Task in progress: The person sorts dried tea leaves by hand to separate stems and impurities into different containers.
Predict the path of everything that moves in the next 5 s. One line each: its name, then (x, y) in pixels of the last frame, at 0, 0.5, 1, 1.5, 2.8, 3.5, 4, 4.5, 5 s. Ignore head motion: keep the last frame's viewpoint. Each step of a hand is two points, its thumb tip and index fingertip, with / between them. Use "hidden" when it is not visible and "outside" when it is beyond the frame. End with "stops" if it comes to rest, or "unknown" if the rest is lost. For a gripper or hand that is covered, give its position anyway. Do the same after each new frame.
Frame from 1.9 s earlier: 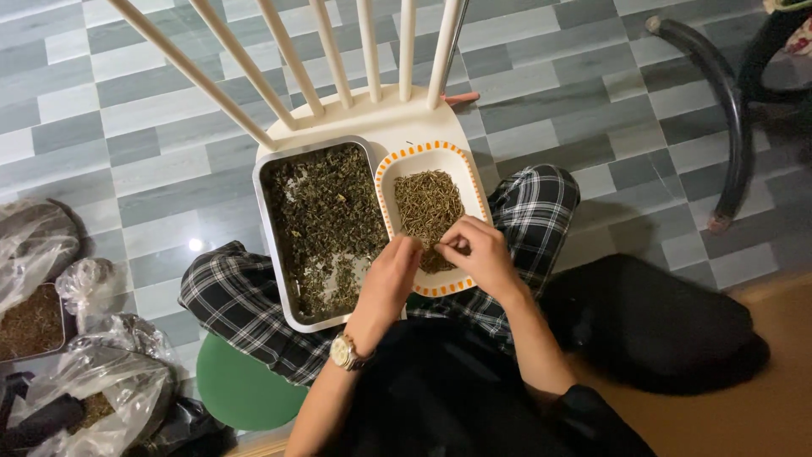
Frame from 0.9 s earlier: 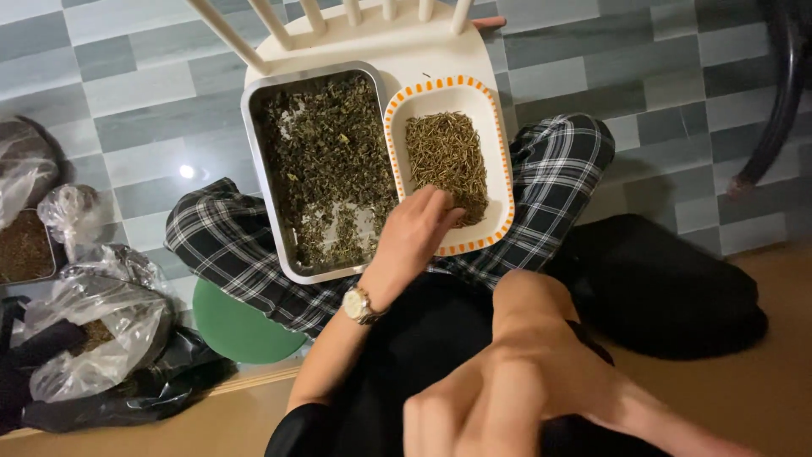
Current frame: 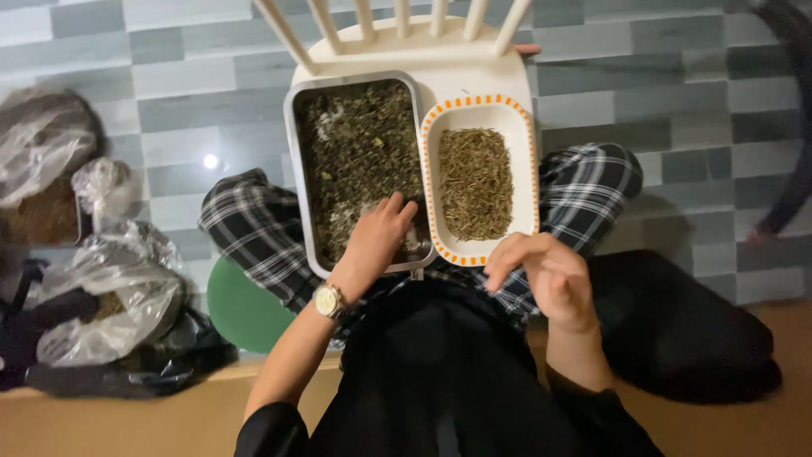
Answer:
left hand: (399, 229)/(408, 211) (411, 210)/(407, 153) (375, 160)/(379, 141) (405, 154)/(407, 129) (372, 137)/(371, 121) (366, 121)/(363, 105) (382, 126)/(363, 99) (376, 128)/(371, 113) (347, 170)/(348, 131)
right hand: (564, 283)/(507, 262) (531, 257)/(507, 241) (517, 231)/(508, 219) (506, 231)/(500, 219) (492, 230)/(487, 221) (489, 233)/(484, 223) (482, 229)/(480, 221) stops

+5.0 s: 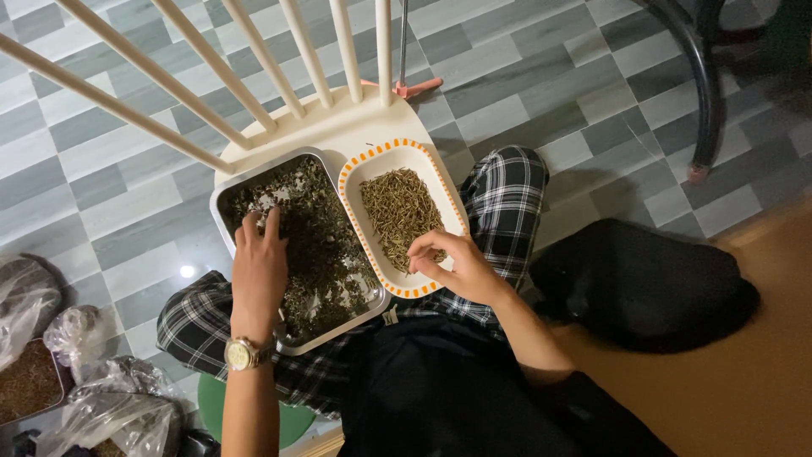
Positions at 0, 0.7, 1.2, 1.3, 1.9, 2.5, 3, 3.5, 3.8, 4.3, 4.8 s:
left hand: (284, 242)/(274, 208) (286, 236)/(287, 213) (299, 232)/(289, 215) (298, 232)/(290, 215) (299, 230)/(295, 222) (299, 232)/(296, 223) (301, 231)/(297, 221) stops
right hand: (414, 263)/(412, 254) (413, 264)/(410, 257) (413, 265)/(411, 257) (413, 265)/(410, 258) (413, 266)/(411, 256) (412, 265)/(410, 257) (412, 265)/(410, 257) (413, 265)/(410, 256) (414, 264)/(410, 256) (438, 225)/(428, 215) (673, 251)/(540, 210)

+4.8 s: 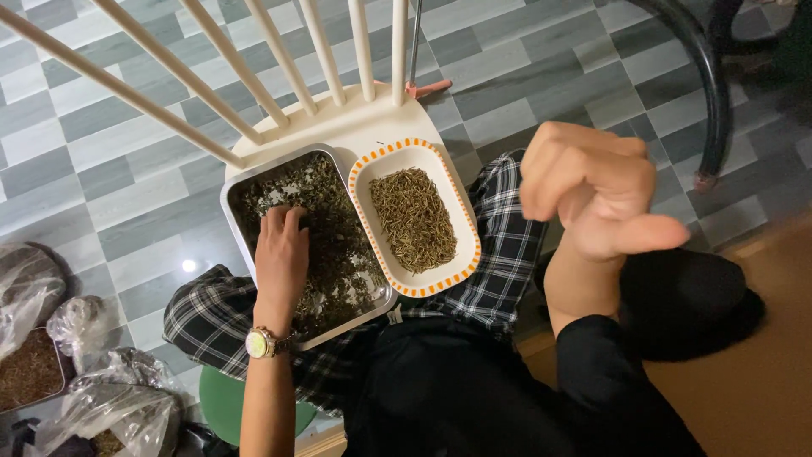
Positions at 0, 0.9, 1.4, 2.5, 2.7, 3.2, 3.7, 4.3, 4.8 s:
left hand: (306, 231)/(302, 211) (311, 241)/(310, 229) (322, 262)/(307, 239) (333, 276)/(331, 267) (331, 276)/(329, 270) (340, 282)/(329, 280) (333, 288)/(335, 275) stops
right hand: (683, 246)/(549, 207) (360, 238)/(375, 210) (345, 232)/(327, 215) (319, 230)/(298, 200) (325, 221)/(315, 217) (343, 255)/(323, 236) (311, 217)/(307, 210) (311, 217)/(310, 209) (313, 223)/(308, 217)

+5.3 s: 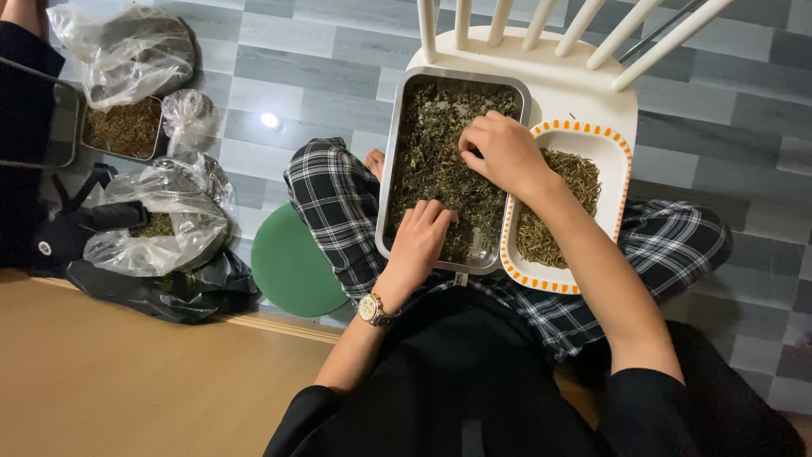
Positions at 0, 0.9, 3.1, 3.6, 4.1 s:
left hand: (443, 229)/(452, 217) (444, 229)/(452, 218) (447, 211)/(443, 205) stops
right hand: (465, 153)/(470, 151) (449, 153)/(453, 147) unknown

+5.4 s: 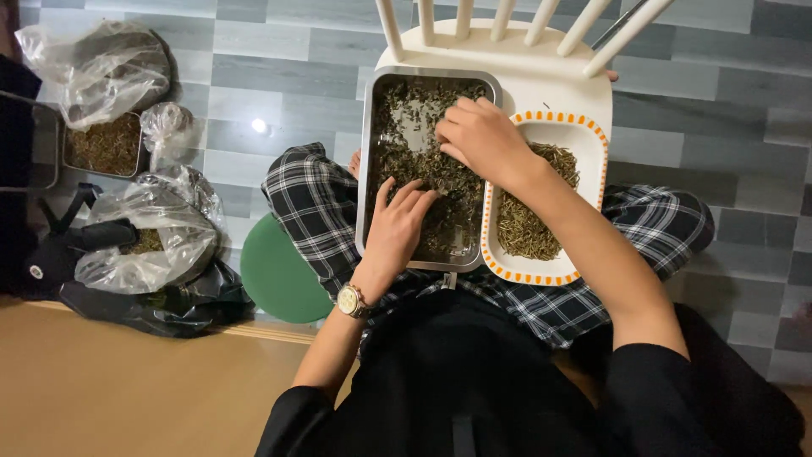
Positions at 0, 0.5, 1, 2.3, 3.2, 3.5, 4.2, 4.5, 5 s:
left hand: (417, 212)/(433, 192) (434, 221)/(423, 196) (430, 218)/(422, 191) (440, 206)/(435, 199) (426, 207)/(424, 202) (432, 207)/(429, 202) (426, 212)/(421, 200) (425, 212)/(424, 170) (411, 165)/(432, 141)
right hand: (444, 150)/(450, 140) (451, 171)/(447, 143) (447, 187)/(445, 171) (448, 210)/(454, 202) (483, 201)/(488, 203) (538, 207)/(548, 208) (468, 223)/(480, 216) (470, 231)/(482, 225) (474, 236)/(485, 229)

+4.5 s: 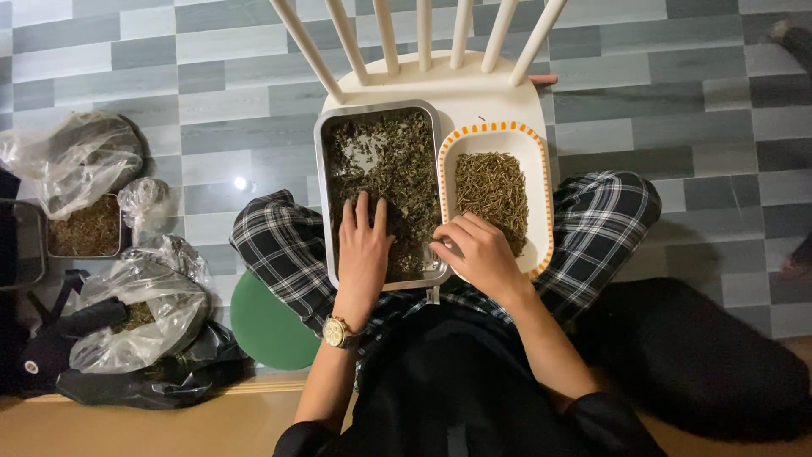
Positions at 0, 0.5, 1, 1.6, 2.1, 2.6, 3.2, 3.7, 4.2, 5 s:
left hand: (390, 236)/(379, 198) (370, 195)/(384, 170) (369, 163)/(374, 149) (380, 168)/(377, 160) (379, 170)/(374, 165) (385, 168)/(385, 158) (389, 198)/(386, 190) (387, 211)/(379, 211) (391, 223)/(385, 209) (371, 211)/(376, 195)
right hand: (431, 246)/(440, 239) (436, 250)/(445, 242) (441, 249)/(448, 240) (441, 248)/(450, 240) (440, 247)/(448, 239) (440, 249)/(447, 241) (434, 227)/(439, 219) (416, 174)/(420, 167) (384, 167)/(382, 157) (393, 169)/(400, 162)

